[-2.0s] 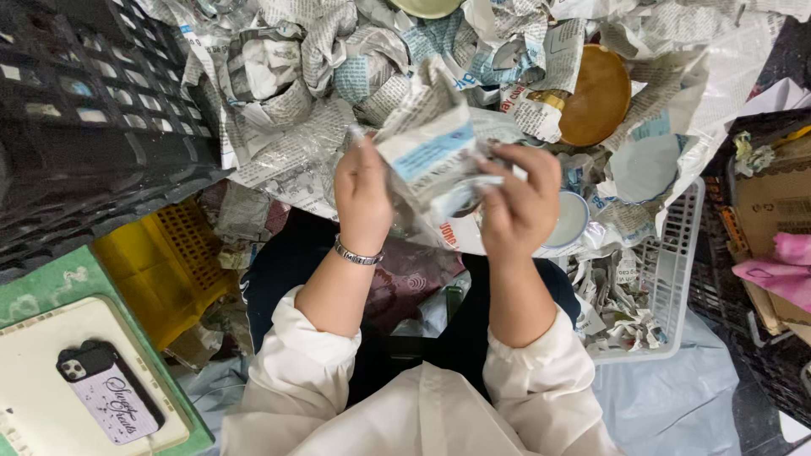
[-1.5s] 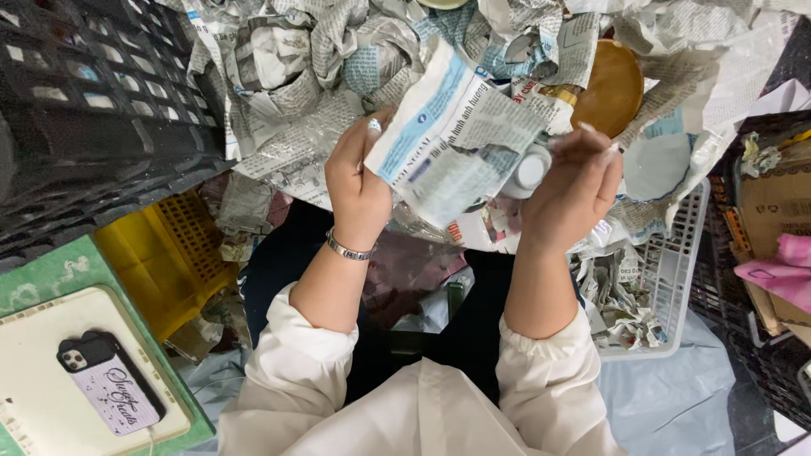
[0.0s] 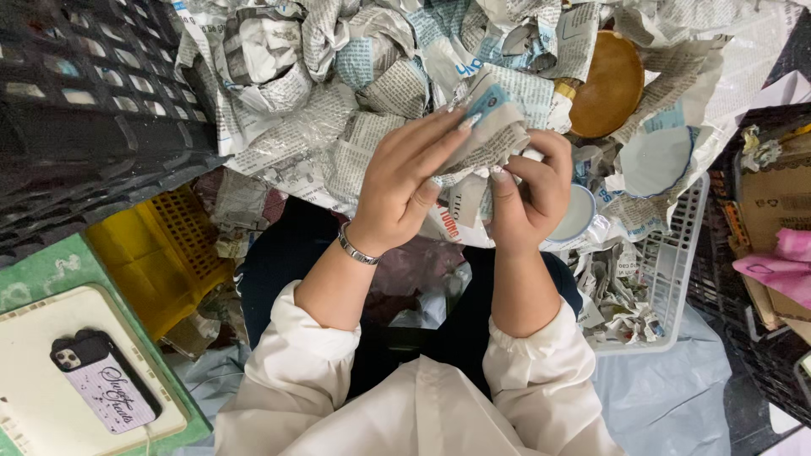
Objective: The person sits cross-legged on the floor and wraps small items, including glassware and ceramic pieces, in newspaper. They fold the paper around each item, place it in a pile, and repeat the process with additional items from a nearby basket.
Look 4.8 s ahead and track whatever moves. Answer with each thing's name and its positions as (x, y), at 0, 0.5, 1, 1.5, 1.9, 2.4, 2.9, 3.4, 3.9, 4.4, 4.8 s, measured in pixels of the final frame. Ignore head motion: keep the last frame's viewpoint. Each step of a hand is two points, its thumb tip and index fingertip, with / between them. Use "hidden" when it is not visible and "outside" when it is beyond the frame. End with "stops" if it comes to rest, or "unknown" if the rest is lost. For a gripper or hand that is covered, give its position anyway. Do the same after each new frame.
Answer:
newspaper sheet with blue headlines: (484, 137) (508, 136) (514, 128) (483, 116) (461, 105) (463, 121) (493, 93) (479, 72) (482, 87) (482, 75) (450, 60)
left hand: (441, 183)/(466, 129) (395, 151)/(411, 110) (468, 201)/(418, 101) (467, 209)/(443, 140) (468, 185)/(446, 138) (401, 141)/(399, 129) (319, 114)/(334, 121) (385, 124)/(381, 109) (390, 127)/(397, 119) (355, 109)/(368, 134) (303, 104)/(315, 96)
right hand: (494, 170)/(508, 163) (591, 161)/(582, 158) (554, 172)/(572, 149) (554, 195)/(536, 160) (488, 187)/(486, 167) (548, 161)/(542, 152) (632, 156)/(617, 119) (673, 158)/(633, 88) (546, 130)/(566, 104) (585, 141)/(598, 112) (621, 138)/(607, 118)

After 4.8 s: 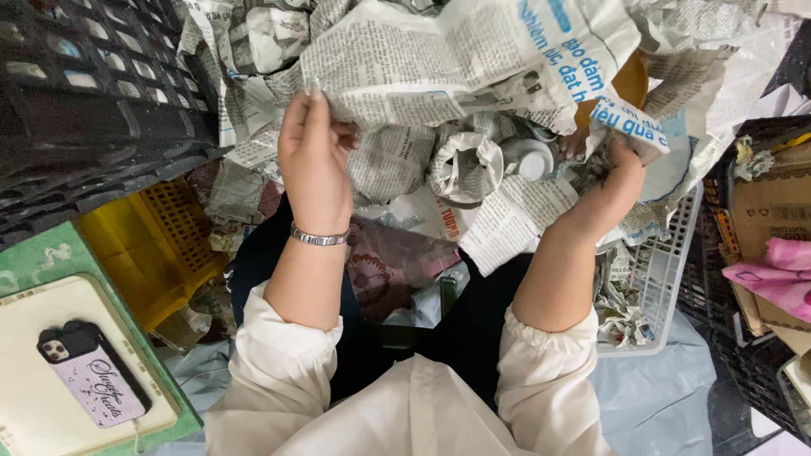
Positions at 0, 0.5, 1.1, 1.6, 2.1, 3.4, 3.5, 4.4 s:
newspaper sheet with blue headlines: (463, 61) (400, 61) (401, 64) (397, 65) (429, 50) (392, 252) (449, 282) (478, 326)
torn newspaper scrap: (570, 177) (647, 153) (657, 93) outside hidden hidden hidden hidden
small clear glass: hidden hidden hidden hidden hidden (582, 401) (559, 404) (498, 372)
left hand: (312, 98)/(325, 90) (254, 106)/(267, 88) (325, 99)/(335, 89) (344, 102)/(343, 86) (360, 111)/(356, 90) (440, 331)/(447, 303) (498, 370)/(518, 341) (468, 388)/(482, 363)
right hand: (627, 146)/(613, 125) (719, 162)/(718, 119) (699, 86)/(699, 75) outside outside (601, 396)/(616, 365) (577, 395)/(590, 361) (501, 386)/(505, 341)

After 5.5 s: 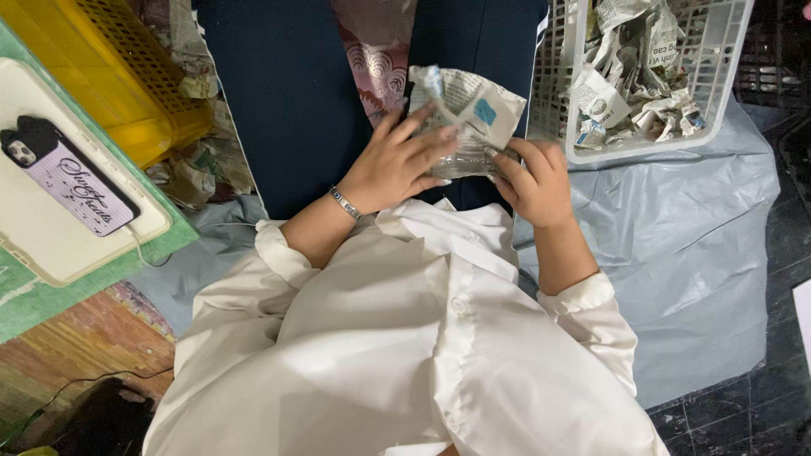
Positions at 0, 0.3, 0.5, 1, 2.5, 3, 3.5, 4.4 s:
newspaper sheet with blue headlines: (466, 111) (454, 106) (455, 105) (486, 118) (447, 95) (441, 104) (430, 101) (445, 109)
left hand: (445, 190)/(460, 137) (448, 200)/(457, 157) (450, 187)/(458, 152) (452, 180)/(459, 148) (441, 128)/(442, 107) (441, 148)/(462, 108) (444, 141)/(461, 121) (447, 156)/(448, 134)
right hand: (496, 178)/(497, 155) (499, 162)/(505, 163) (498, 153)/(504, 150) (501, 134)/(514, 104) (482, 167)/(501, 117) (476, 187)/(487, 137) (474, 174)/(488, 121) (480, 161)/(497, 119)

